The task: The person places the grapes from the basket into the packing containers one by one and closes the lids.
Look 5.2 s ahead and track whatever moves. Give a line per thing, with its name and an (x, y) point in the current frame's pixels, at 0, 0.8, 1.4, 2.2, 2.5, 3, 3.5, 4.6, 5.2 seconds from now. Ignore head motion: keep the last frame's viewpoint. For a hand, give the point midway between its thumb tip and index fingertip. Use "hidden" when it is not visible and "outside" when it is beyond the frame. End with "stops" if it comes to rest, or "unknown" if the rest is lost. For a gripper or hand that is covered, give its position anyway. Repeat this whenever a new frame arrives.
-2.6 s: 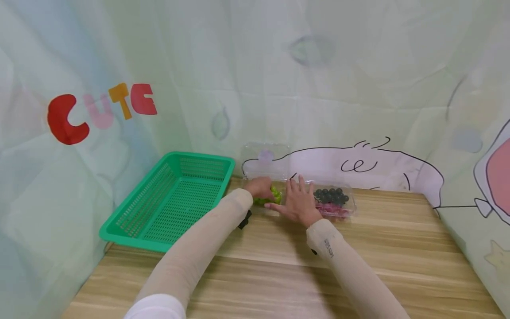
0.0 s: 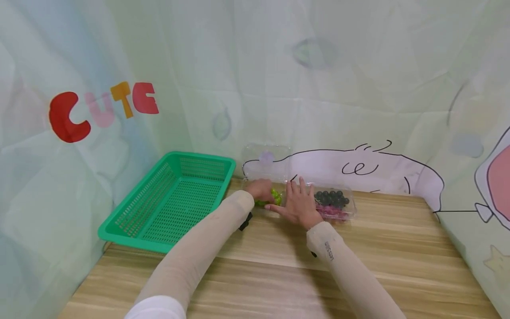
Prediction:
left hand: (262, 201) (262, 200) (262, 200) (262, 200) (262, 201) (262, 196) (263, 190) (234, 190) (231, 201)

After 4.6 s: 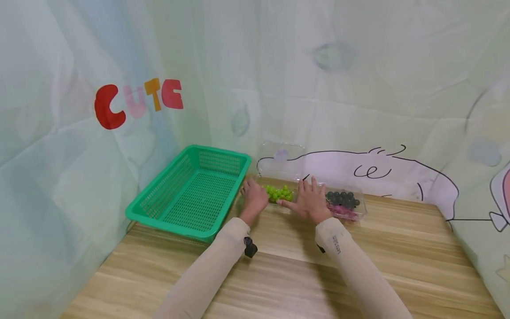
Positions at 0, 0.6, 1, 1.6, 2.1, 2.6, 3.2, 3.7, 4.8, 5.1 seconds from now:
left hand: (248, 184) (245, 195) stops

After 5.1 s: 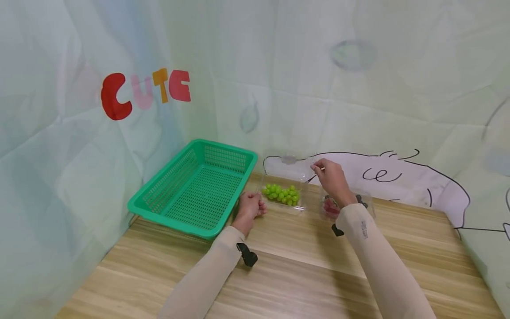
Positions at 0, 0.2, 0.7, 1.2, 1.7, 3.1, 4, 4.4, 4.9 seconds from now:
right hand: (302, 167) (302, 170) (301, 182) (299, 193) (299, 196) stops

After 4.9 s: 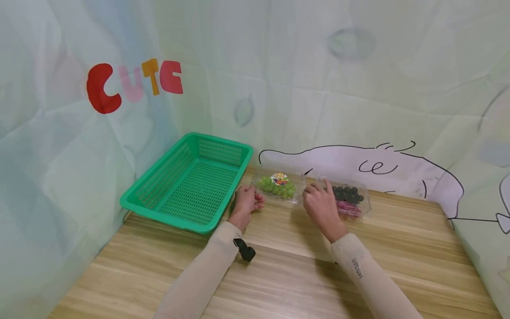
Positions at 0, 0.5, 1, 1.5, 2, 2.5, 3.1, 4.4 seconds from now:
right hand: (297, 193) (297, 194) (295, 197) (291, 194) (291, 196) (290, 199) (288, 199) (286, 202)

